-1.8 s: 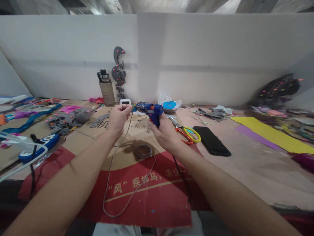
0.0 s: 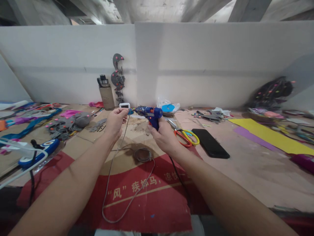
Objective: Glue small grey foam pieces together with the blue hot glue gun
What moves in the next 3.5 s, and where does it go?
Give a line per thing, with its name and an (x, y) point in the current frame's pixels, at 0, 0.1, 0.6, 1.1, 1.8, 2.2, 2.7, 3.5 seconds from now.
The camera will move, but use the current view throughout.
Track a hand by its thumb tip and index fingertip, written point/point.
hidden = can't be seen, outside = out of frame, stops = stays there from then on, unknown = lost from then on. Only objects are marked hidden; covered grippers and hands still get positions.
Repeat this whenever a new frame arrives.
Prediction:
blue hot glue gun: (153, 115) (157, 115) (157, 131) hidden hidden hidden hidden hidden
long grey cord: (113, 159) (113, 159) (113, 159) (130, 164) (131, 162) (131, 167) stops
small blue bead-like piece: (131, 112) (131, 112) (138, 114) (141, 117) (145, 120) (146, 123) (143, 121) (147, 123)
left hand: (130, 110)/(128, 112) (129, 110)/(128, 112) (136, 114)/(136, 114) (138, 115)/(138, 117) (144, 117)/(143, 119) (148, 122)/(148, 121) (144, 118)/(143, 120) (149, 121)/(149, 121)
right hand: (149, 125)/(148, 116) (151, 122)/(151, 116) (154, 121)/(158, 121) (143, 117)/(145, 117) (147, 116)/(146, 120) (149, 119)/(149, 121) (148, 119)/(149, 117) (149, 121)/(149, 122)

